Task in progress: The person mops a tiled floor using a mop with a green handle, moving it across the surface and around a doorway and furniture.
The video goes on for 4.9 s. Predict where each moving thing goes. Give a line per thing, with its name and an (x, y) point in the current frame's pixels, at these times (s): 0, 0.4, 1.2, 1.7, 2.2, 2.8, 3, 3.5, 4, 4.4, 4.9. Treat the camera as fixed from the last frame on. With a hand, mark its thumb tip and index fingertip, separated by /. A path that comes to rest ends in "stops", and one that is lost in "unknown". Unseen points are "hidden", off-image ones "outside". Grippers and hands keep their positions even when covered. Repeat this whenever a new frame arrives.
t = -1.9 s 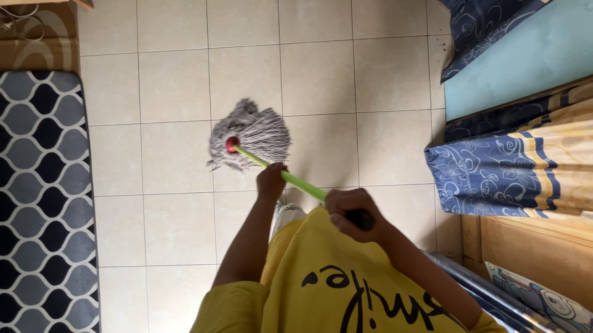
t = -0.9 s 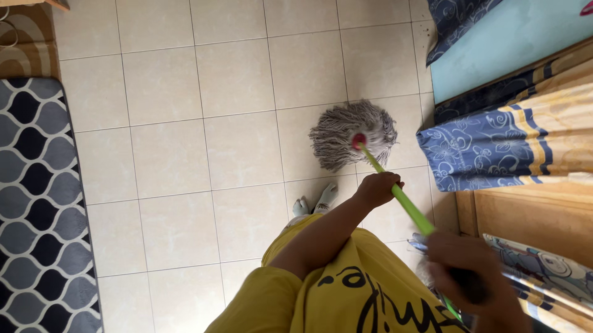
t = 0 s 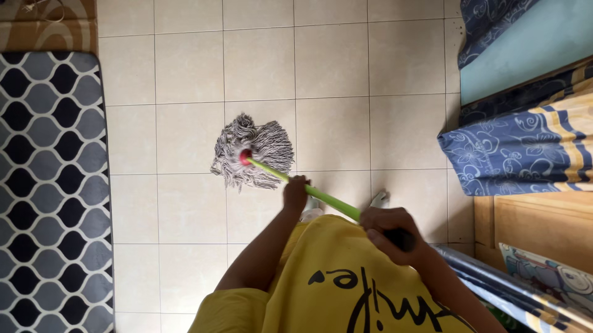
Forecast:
string mop with green handle: (273, 172) (385, 167) (519, 174) (479, 129) (535, 89) (552, 154) (556, 197) (568, 292) (561, 250) (533, 210) (435, 215)
left hand: (310, 180)/(304, 185) (411, 189)/(399, 191) (499, 205)/(493, 204) (441, 158)/(440, 155) (478, 126)/(479, 125) (502, 191)/(504, 187) (510, 236)/(508, 232) (525, 316)/(523, 313) (517, 273)/(515, 270) (494, 227)/(495, 223) (420, 223)/(417, 221)
right hand: (370, 232)/(378, 233) (508, 264)/(519, 266) outside (569, 238)/(579, 251) outside outside outside outside outside outside outside

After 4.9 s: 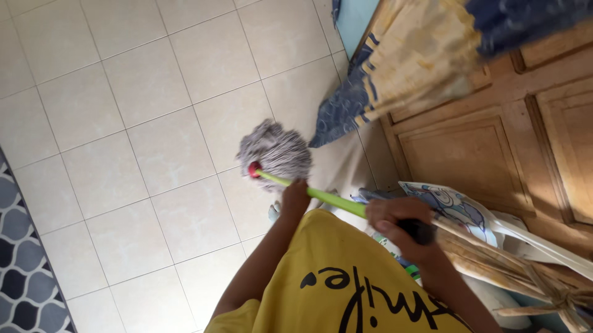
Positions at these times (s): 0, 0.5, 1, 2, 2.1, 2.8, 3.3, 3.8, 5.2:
string mop with green handle: (279, 180) (271, 186) (357, 159) (174, 216) (150, 222) (221, 205) (198, 198) (83, 231) (78, 226)
left hand: (308, 190)/(305, 189) (313, 186)/(311, 184) (384, 182)/(383, 178) (224, 202)/(224, 201) (203, 206)/(202, 205) (287, 193)/(285, 194) (268, 187)/(268, 185) (156, 207)/(150, 204) (173, 200)/(174, 199)
right hand: (381, 227)/(396, 234) (394, 205)/(390, 212) (423, 254)/(422, 248) (230, 241)/(245, 241) (206, 246)/(217, 247) (234, 295)/(236, 301) (243, 266)/(254, 270) (110, 244)/(120, 246) (12, 289)/(28, 297)

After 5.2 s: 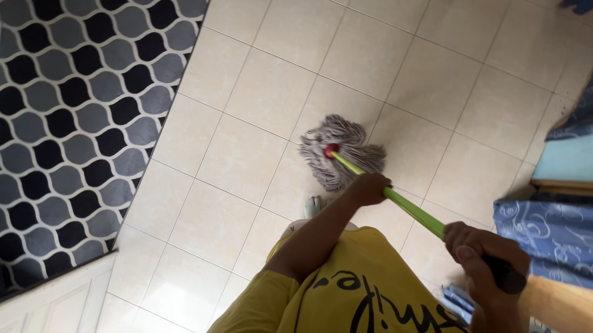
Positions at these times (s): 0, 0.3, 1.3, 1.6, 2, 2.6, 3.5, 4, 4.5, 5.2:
string mop with green handle: (353, 167) (300, 139) (173, 101) (233, 130) (313, 191) (243, 172) (213, 168) (284, 216) (207, 190) (129, 159)
left hand: (390, 192)/(387, 190) (337, 155)/(335, 152) (221, 113)/(222, 116) (284, 147)/(281, 147) (353, 212)/(346, 213) (290, 181)/(289, 181) (265, 180)/(262, 180) (314, 240)/(310, 239) (263, 218)/(258, 218) (190, 168)/(186, 170)
right hand: (462, 251)/(470, 269) (398, 190)/(397, 200) (218, 130)/(223, 135) (279, 174)/(273, 169) (332, 276)/(336, 288) (302, 250)/(304, 255) (243, 244)/(238, 237) (229, 303)/(238, 307) (201, 312)/(215, 326) (140, 225)/(151, 232)

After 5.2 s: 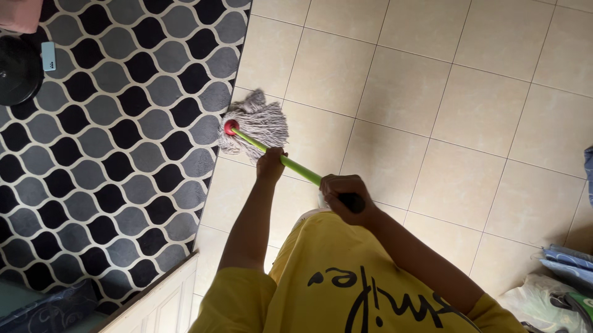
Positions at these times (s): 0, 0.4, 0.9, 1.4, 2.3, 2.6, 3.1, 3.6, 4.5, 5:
string mop with green handle: (256, 144) (308, 165) (439, 227) (404, 224) (272, 181) (349, 205) (450, 237) (422, 223) (527, 266) (576, 268)
left hand: (288, 153)/(283, 156) (340, 173)/(337, 174) (459, 241)/(449, 242) (430, 242)/(423, 241) (303, 187)/(300, 187) (373, 226)/(370, 227) (432, 256)/(425, 249) (404, 249)/(403, 244) (486, 278)/(481, 279) (538, 284)/(523, 281)
right hand: (329, 197)/(342, 202) (415, 230)/(409, 227) outside outside (348, 255)/(354, 263) outside (404, 304)/(416, 321) outside outside outside

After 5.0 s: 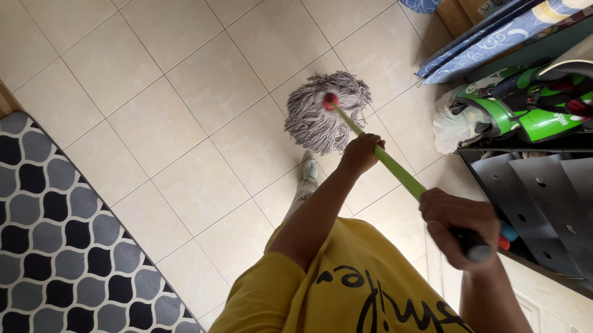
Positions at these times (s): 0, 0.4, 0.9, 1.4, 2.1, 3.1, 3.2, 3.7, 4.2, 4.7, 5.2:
string mop with green handle: (353, 126) (284, 146) (228, 166) (313, 88) (397, 27) (428, 5) outside outside (547, 4) (543, 25) (425, 78)
left hand: (383, 142)/(376, 149) (316, 163)/(312, 164) (258, 170)/(257, 176) (342, 118)/(340, 124) (408, 72)/(400, 75) (414, 58)/(410, 64) (424, 49)/(419, 55) (474, 17)/(467, 19) (505, 72)/(500, 73) (518, 88)/(505, 93) (412, 123)/(408, 125)
right hand: (428, 221)/(440, 236) (380, 206)/(386, 208) (304, 183)/(314, 183) (394, 144)/(415, 152) (478, 83)/(496, 87) (564, 25)/(588, 27) (571, 19)/outside outside outside outside outside

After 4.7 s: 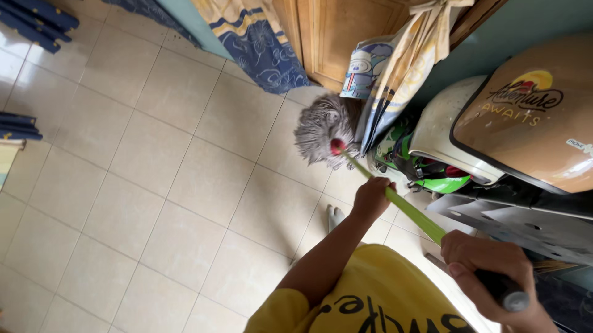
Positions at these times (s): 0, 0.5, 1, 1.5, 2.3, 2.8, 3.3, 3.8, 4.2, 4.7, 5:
string mop with green handle: (361, 169) (301, 249) (316, 239) (372, 168) (325, 269) (306, 317) (383, 258) (455, 294) (518, 321) (531, 327) (442, 300)
left hand: (394, 184)/(388, 190) (333, 246)/(332, 247) (358, 234)/(352, 243) (396, 183)/(391, 187) (369, 262)/(362, 266) (350, 301)/(345, 304) (403, 260)/(396, 262) (462, 308)/(453, 307) (504, 330)/(493, 327) outside (443, 310)/(437, 309)
right hand: (449, 265)/(469, 279) (389, 276)/(410, 277) (424, 275)/(436, 282) (418, 274)/(429, 285) outside outside outside outside outside outside outside

